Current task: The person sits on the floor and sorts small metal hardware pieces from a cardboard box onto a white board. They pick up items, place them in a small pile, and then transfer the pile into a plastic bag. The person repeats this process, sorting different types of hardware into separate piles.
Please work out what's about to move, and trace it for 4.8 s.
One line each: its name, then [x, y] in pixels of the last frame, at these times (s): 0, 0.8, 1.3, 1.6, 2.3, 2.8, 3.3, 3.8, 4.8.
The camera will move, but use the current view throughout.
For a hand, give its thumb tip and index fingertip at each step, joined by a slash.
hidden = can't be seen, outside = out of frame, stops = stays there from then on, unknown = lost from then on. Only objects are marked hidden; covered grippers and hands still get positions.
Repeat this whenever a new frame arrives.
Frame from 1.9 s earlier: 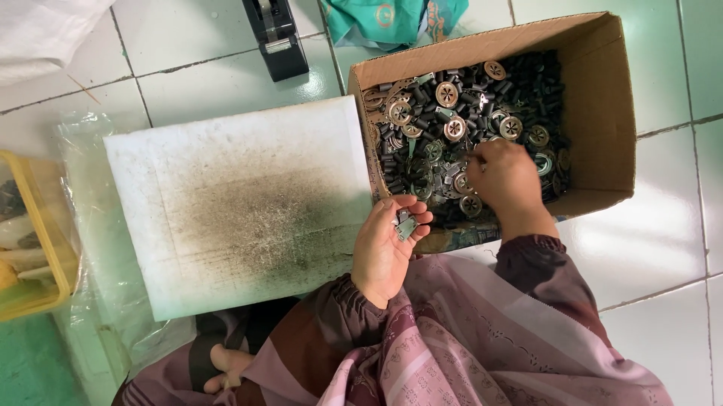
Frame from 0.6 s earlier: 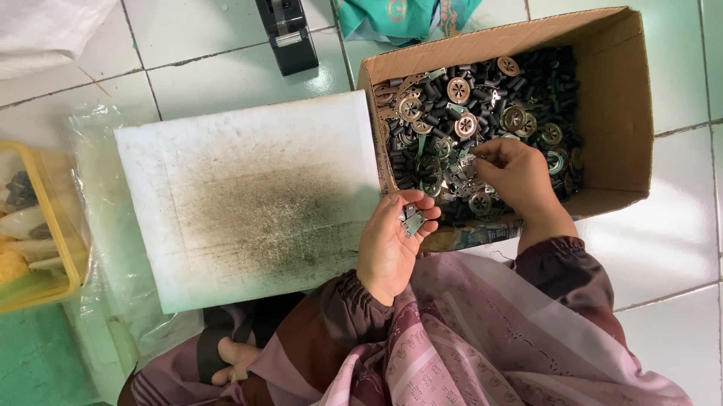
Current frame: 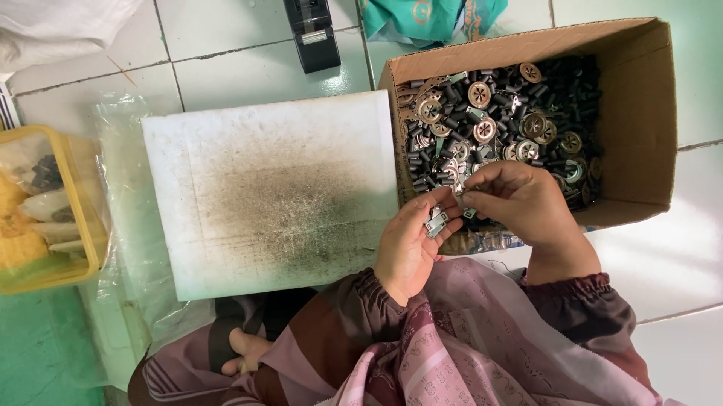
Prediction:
first bunch of small flat metal plates: [436, 222] [433, 219] [434, 226] [431, 228] [369, 232] [330, 234] [313, 222] stops
small flat metal plate: [459, 193] [481, 172] [454, 220] hidden hidden hidden hidden hidden hidden
left hand: [426, 201]/[445, 190] [407, 195]/[443, 187] [409, 197]/[446, 192] [409, 196]/[445, 193] [357, 215]/[365, 219] [294, 238]/[309, 222] [396, 217]/[406, 213] [448, 198]/[462, 193] [439, 198]/[455, 193]
right hand: [467, 200]/[468, 184] [489, 179]/[490, 168] [464, 213]/[452, 194] [450, 220]/[438, 203] [394, 218]/[391, 203] [352, 232]/[338, 218] [424, 247]/[410, 245] [498, 186]/[502, 178] [505, 178]/[500, 176]

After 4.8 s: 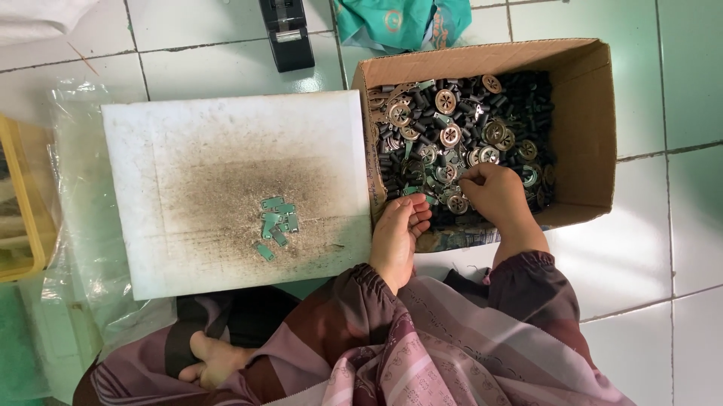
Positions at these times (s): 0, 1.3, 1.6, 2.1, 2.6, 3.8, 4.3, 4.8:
right hand: [469, 182]/[464, 181] [450, 194]/[450, 183] [447, 191]/[452, 187] [457, 180]/[454, 177] [464, 172]/[461, 166] [445, 192]/[448, 188] [454, 188]/[451, 187] [440, 200]/[441, 192]

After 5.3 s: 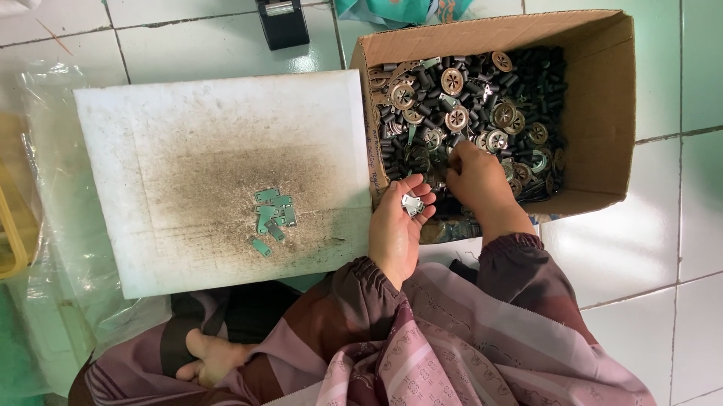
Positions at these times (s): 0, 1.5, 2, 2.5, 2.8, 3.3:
left hand: [394, 185]/[419, 177] [399, 190]/[422, 183] [402, 190]/[424, 182] [409, 189]/[432, 188] [411, 189]/[427, 188] [412, 188]/[426, 185]
right hand: [451, 175]/[452, 165] [438, 182]/[440, 166] [464, 169]/[461, 165] [488, 170]/[484, 162] [475, 188]/[478, 185] [475, 177]/[472, 169]

